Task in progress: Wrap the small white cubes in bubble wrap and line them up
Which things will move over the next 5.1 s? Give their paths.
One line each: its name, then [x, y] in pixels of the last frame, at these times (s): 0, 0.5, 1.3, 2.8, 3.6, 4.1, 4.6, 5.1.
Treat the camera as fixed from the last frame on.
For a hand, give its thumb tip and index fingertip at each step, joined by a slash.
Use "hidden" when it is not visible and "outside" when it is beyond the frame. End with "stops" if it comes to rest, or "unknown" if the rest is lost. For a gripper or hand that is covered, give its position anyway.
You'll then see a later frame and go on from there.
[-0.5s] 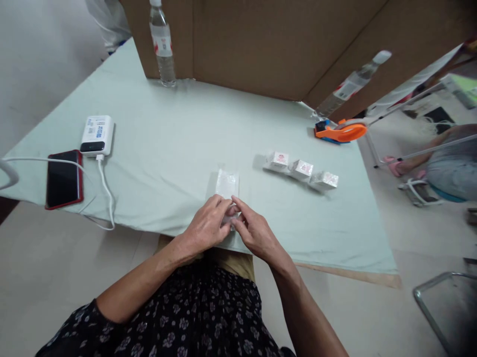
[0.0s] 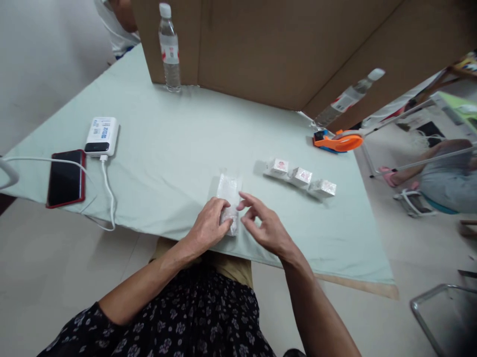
small white cube in bubble wrap: [228, 202] [229, 202] [229, 202] [228, 228] [230, 195] stops
left hand: [228, 218]/[230, 209] [229, 218]/[236, 215] [228, 218]/[236, 212] [221, 220]/[226, 214] [226, 197]/[228, 183] [225, 197]/[221, 179] [223, 195]/[218, 176] [224, 194]/[218, 176]
right hand: [243, 217]/[237, 191] [233, 198]/[227, 198] [228, 187]/[234, 188] [232, 236]/[224, 222] [233, 191]/[228, 184] [229, 203]/[234, 185] [229, 198]/[231, 180] [226, 177]/[225, 181]

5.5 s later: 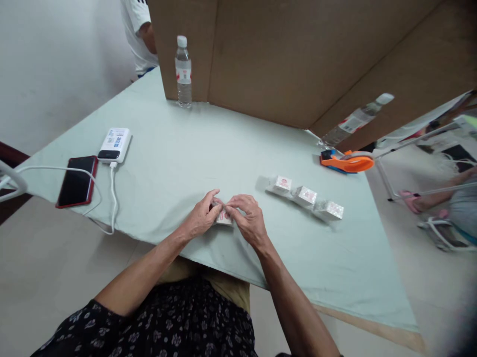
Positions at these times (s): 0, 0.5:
right hand: [227, 206]/[224, 209] [226, 222]/[221, 213]

